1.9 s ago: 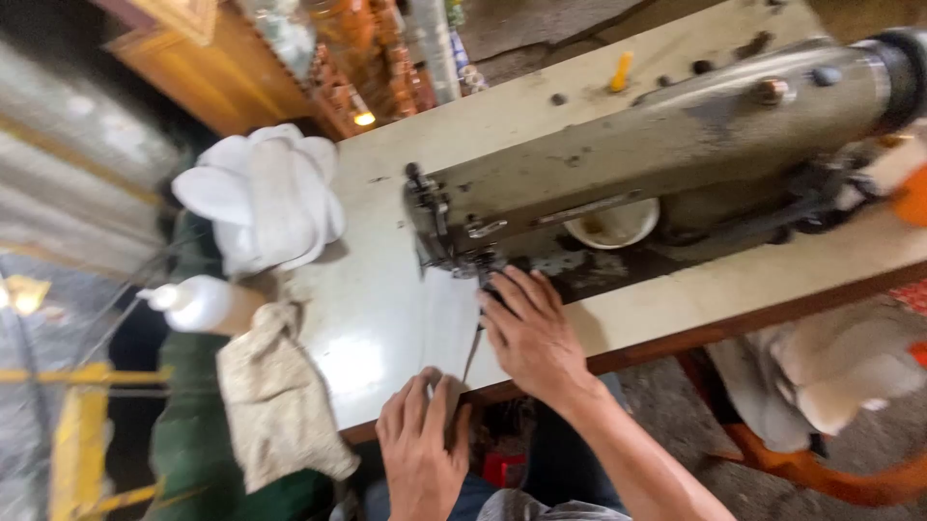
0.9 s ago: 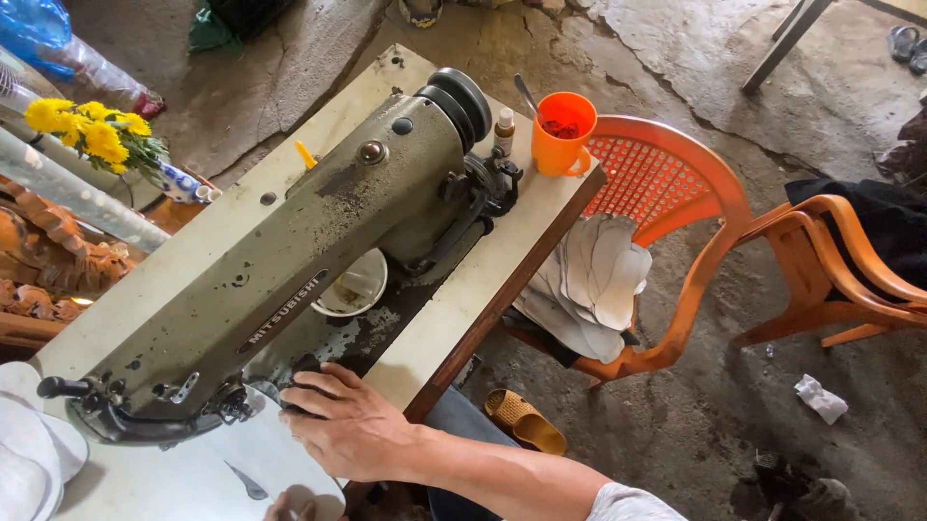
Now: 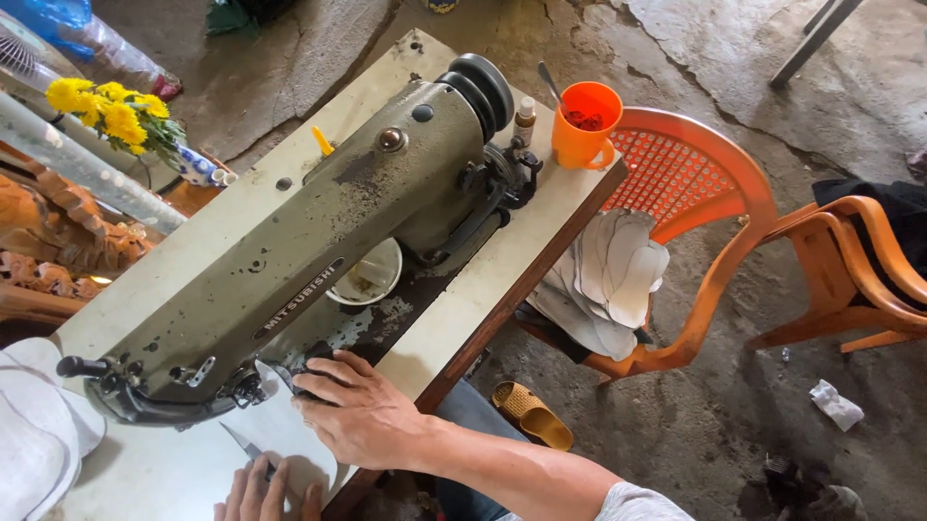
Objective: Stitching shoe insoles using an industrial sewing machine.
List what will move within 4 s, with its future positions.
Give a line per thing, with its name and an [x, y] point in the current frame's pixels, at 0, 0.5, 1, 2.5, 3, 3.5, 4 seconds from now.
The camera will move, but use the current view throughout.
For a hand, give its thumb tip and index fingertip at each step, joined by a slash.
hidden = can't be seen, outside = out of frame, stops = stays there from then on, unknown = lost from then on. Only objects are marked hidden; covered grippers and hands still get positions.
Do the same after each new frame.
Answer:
white shoe insole: [282, 434] [270, 440] [257, 445] [229, 411] [198, 393] [178, 433] [263, 473]
left hand: [318, 485]/[288, 464] [302, 478]/[269, 457] [285, 459]/[252, 439] [240, 404]/[221, 372] [227, 405]/[213, 378] [230, 434]/[204, 416] [325, 506]/[271, 490]
right hand: [310, 425]/[297, 402] [295, 430]/[280, 409] [284, 440]/[282, 417] [277, 454]/[272, 425] [277, 463]/[271, 415] [279, 456]/[274, 407] [285, 435]/[269, 402]

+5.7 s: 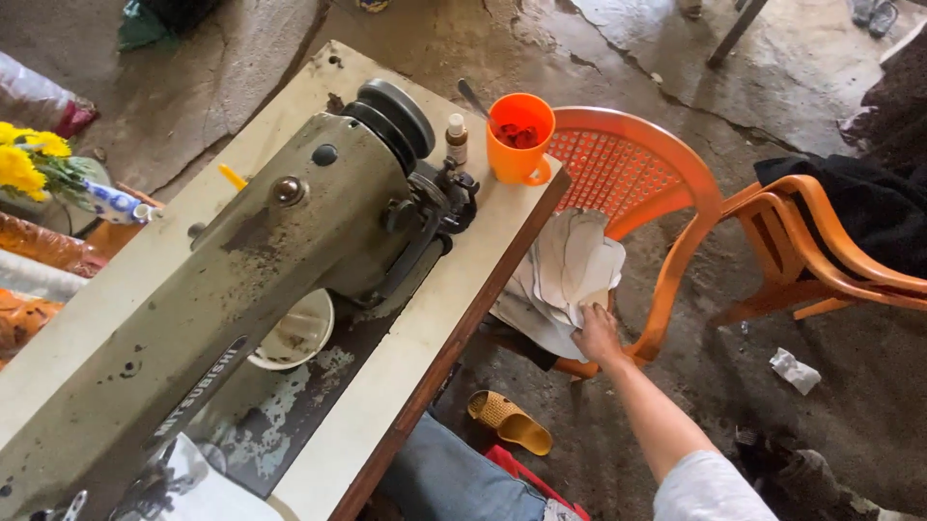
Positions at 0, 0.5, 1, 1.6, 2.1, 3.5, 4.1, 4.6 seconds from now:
white shoe insole: hidden hidden [208, 507] [173, 497] [164, 489] [104, 461] [101, 444] [97, 435]
white shoe insole: [591, 275] [595, 273] [576, 267] [609, 276] [592, 317] outside outside outside
right hand: [571, 332]/[579, 305] [579, 315]/[579, 310] [565, 311]/[586, 305] [622, 278]/[629, 283] [636, 354]/[610, 331] outside outside outside

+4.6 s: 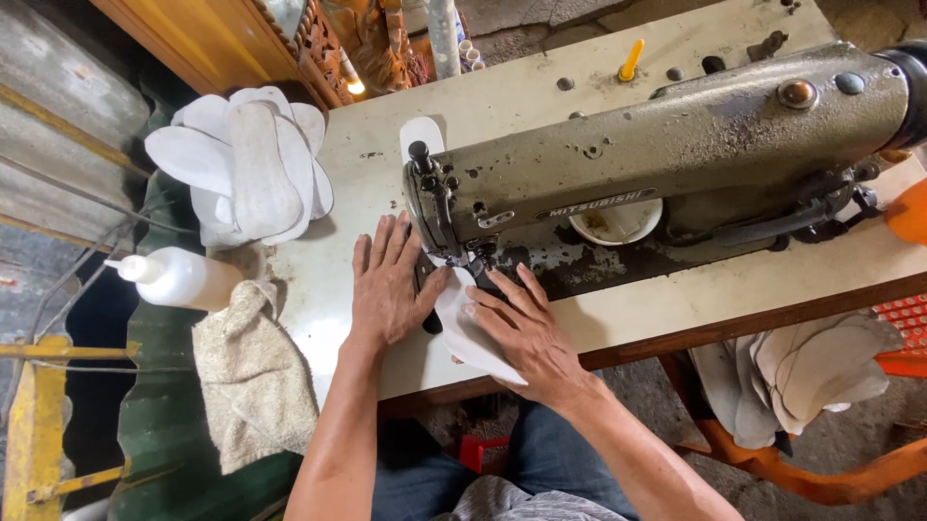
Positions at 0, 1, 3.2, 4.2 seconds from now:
white shoe insole: [430, 185] [409, 162] hidden [316, 189]
white shoe insole: [472, 327] [451, 349] [448, 328] [456, 318]
left hand: [448, 272]/[423, 222] [412, 246]/[403, 223] [448, 395]/[437, 361] [466, 380]/[456, 344]
right hand: [466, 368]/[466, 316] [493, 335]/[463, 319] [490, 355]/[479, 326] [484, 334]/[481, 311]

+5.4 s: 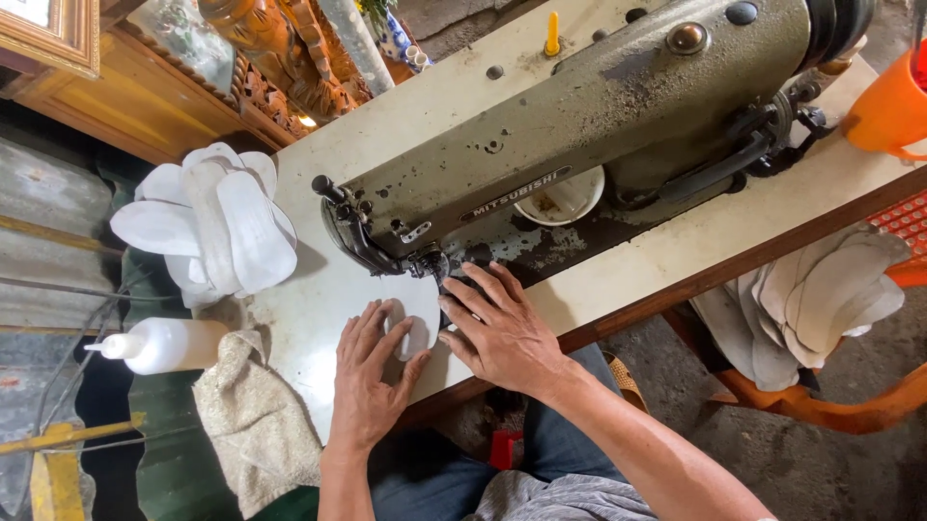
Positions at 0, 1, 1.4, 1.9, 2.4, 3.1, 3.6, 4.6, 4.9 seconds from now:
white shoe insole: [406, 307] [402, 292] [403, 286] [431, 292] [412, 279] [344, 304] [378, 340] [424, 338] [425, 335]
left hand: [426, 356]/[410, 320] [422, 336]/[407, 301] [422, 331]/[407, 300] unknown
right hand: [442, 335]/[439, 299] [439, 341]/[439, 295] [435, 346]/[437, 294] [456, 351]/[453, 292] [445, 347]/[443, 297] [440, 341]/[441, 289] [447, 330]/[440, 288] [453, 321]/[439, 294] [454, 321]/[441, 295]

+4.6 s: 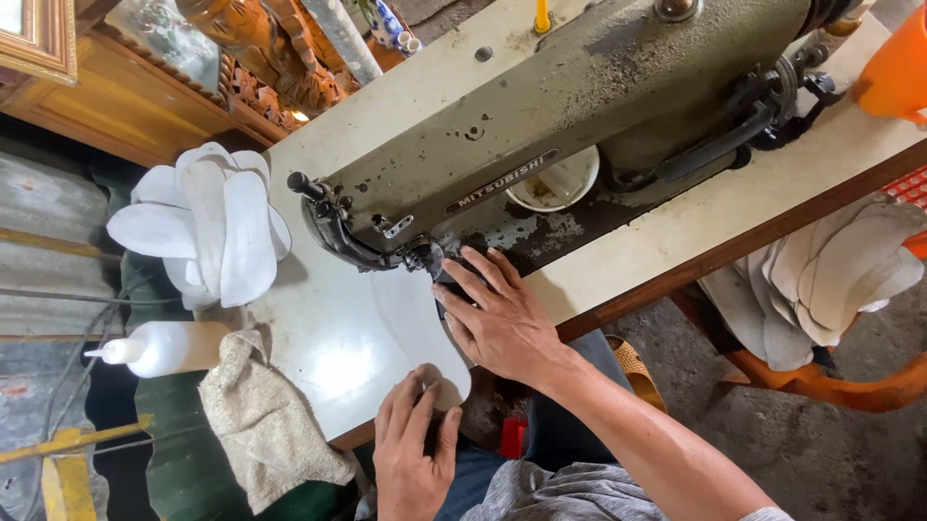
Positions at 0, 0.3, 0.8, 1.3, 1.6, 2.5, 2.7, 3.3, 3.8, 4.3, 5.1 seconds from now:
white shoe insole: [420, 333] [421, 330] [426, 314] [422, 318] [417, 315] [414, 289] [413, 287] [402, 264] [387, 228] [359, 234] [329, 300]
left hand: [456, 412]/[437, 385] [460, 407]/[442, 381] [466, 377]/[452, 360] [468, 358]/[433, 320] [462, 350]/[425, 312] [428, 330]/[407, 286] [424, 326]/[404, 283] [419, 309]/[397, 276] [415, 297]/[398, 261] [417, 295]/[397, 271] [423, 317]/[414, 284]
right hand: [449, 315]/[434, 288] [450, 315]/[436, 289] [460, 308]/[442, 291] [461, 307]/[446, 289] [456, 307]/[447, 289] [446, 324]/[443, 294] [443, 329]/[438, 290] [436, 336]/[437, 289] [431, 334]/[431, 285] [422, 325]/[426, 284] [428, 320]/[424, 288]

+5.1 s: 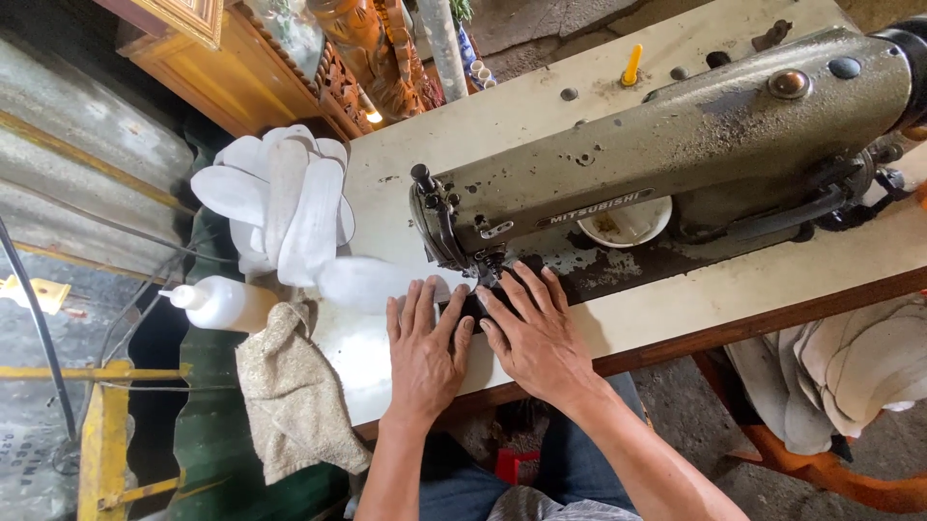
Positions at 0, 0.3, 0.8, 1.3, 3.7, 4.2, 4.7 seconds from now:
white shoe insole: [388, 287] [391, 321] [441, 330] [471, 345] [490, 310] [464, 311] [458, 308]
left hand: [473, 321]/[468, 289] [465, 327]/[461, 295] [474, 353]/[463, 315] [492, 419]/[473, 378] unknown
right hand: [480, 323]/[479, 293] [487, 319]/[480, 290] [491, 318]/[481, 289] [497, 316]/[485, 291] [514, 327]/[514, 303] [511, 323]/[511, 296] [506, 317]/[500, 294]

